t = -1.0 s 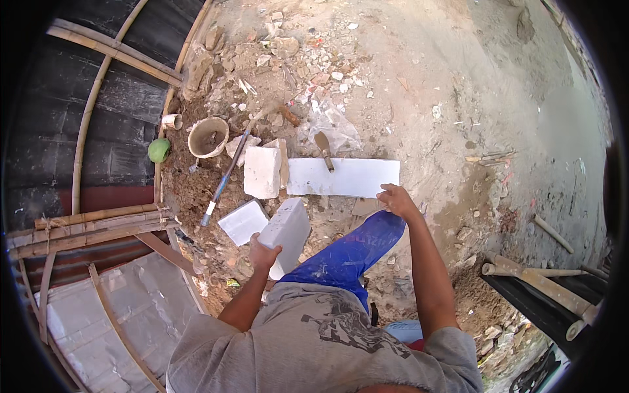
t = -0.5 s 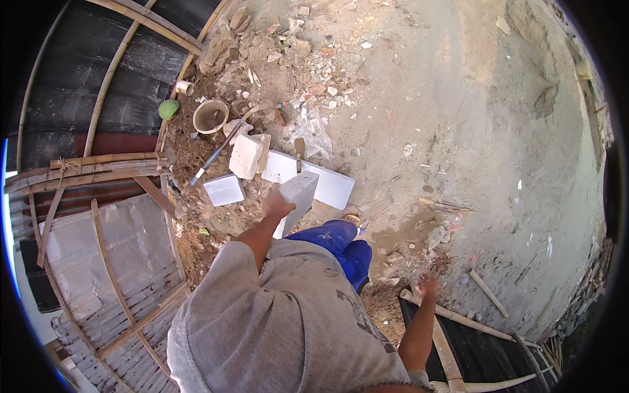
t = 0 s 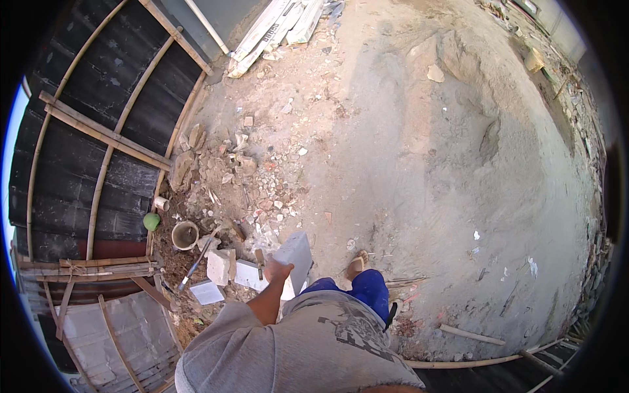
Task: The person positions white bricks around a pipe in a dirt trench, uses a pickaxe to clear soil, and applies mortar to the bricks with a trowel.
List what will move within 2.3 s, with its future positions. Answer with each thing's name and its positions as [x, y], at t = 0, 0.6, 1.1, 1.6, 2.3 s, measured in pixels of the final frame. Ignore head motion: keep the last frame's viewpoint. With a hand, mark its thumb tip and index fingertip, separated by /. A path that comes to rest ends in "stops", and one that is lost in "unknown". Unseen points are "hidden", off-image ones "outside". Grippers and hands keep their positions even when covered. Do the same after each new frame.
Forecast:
white cut brick: [295, 261] [313, 173] [323, 77] [328, 33] outside
left hand: [292, 267]/[269, 257] [318, 178]/[301, 186] [329, 79]/[311, 86] [330, 32]/[313, 37] outside
right hand: [382, 330]/[382, 328] [466, 166]/[467, 165] [435, 140]/[435, 146] outside [405, 13]/[405, 15]

